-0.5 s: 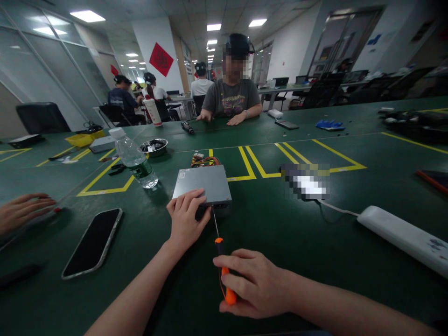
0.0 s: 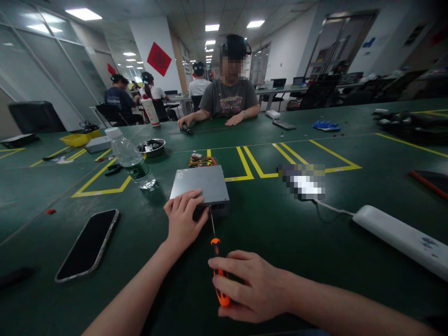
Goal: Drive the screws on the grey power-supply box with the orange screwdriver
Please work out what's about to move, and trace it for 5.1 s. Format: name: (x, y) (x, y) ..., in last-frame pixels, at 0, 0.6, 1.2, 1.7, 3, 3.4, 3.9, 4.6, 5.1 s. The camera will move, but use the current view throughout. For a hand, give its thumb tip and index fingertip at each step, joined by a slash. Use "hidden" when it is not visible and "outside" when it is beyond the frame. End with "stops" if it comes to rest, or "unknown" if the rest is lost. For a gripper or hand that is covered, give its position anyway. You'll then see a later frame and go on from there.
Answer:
right hand: (223, 313)/(215, 284) (219, 308)/(213, 287) (222, 314)/(221, 284) (217, 314)/(219, 285) (218, 307)/(216, 282) (226, 283)/(212, 272) (215, 268)/(208, 264) (207, 269)/(199, 269) (210, 307)/(219, 280)

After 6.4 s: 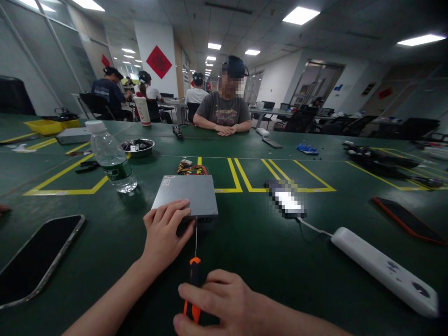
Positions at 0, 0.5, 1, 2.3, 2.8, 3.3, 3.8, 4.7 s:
right hand: outside/(177, 323) outside/(179, 322) outside/(180, 325) outside/(177, 323) (185, 335)/(174, 323) outside/(182, 322) (191, 335)/(185, 322) outside/(180, 324)

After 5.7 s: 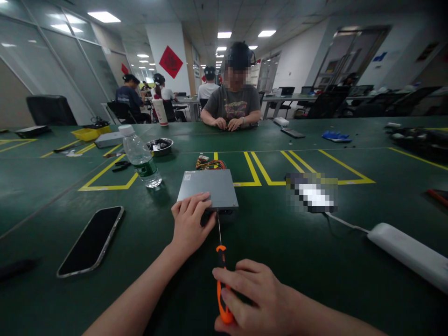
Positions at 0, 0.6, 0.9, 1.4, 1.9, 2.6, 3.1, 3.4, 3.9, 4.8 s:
right hand: (220, 330)/(224, 299) outside/(218, 296) (220, 333)/(221, 299) (210, 333)/(224, 300) outside/(218, 300) (222, 326)/(216, 297) (226, 315)/(216, 296) (224, 326)/(212, 293) (222, 318)/(209, 295) (217, 317)/(210, 297)

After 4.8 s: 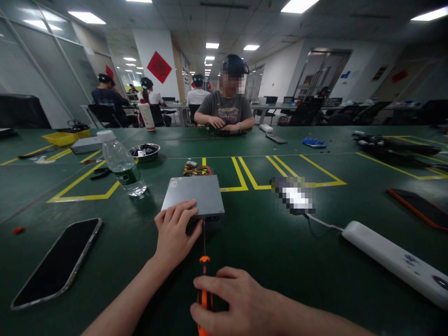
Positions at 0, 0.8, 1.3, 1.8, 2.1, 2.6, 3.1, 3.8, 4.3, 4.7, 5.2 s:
right hand: (200, 332)/(194, 311) outside/(201, 309) outside/(199, 313) outside/(202, 310) outside/(215, 308) (205, 332)/(213, 321) (214, 316)/(204, 294) (196, 308)/(198, 280) (213, 303)/(208, 279) (211, 298)/(207, 268) (216, 286)/(211, 267)

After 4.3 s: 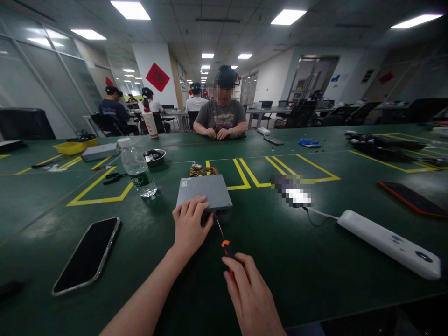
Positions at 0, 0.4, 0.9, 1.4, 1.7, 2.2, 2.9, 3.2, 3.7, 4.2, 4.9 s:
orange and black screwdriver: (227, 251) (226, 251) (227, 253) (224, 254) (226, 252) (227, 252) (224, 253) (225, 252) (223, 254) (225, 254) (241, 254)
right hand: (230, 275)/(223, 260) (229, 272)/(222, 251) (230, 266)/(225, 251) (223, 265)/(220, 253) (221, 256)/(222, 254) (225, 250)/(224, 256) (228, 245)/(218, 254) (228, 246)/(218, 255) (227, 245)/(217, 255) (225, 242)/(219, 253) (241, 243)/(236, 253)

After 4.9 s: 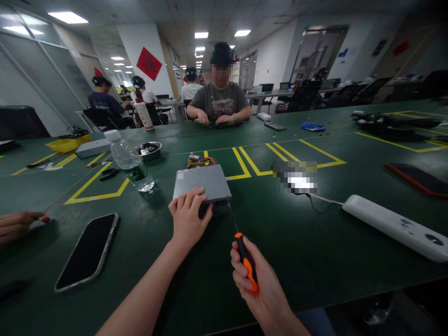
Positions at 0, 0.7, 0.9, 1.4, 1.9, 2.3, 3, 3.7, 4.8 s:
orange and black screwdriver: (242, 245) (240, 243) (238, 244) (236, 245) (244, 242) (239, 240) (239, 239) (239, 235) (238, 234)
right hand: (241, 235)/(236, 244) (239, 236)/(238, 242) (239, 237)/(234, 240) (237, 247)/(232, 242) (247, 259)/(245, 236) (239, 267)/(231, 256) (240, 282)/(236, 268) (247, 264)/(233, 254) (251, 259)/(233, 259)

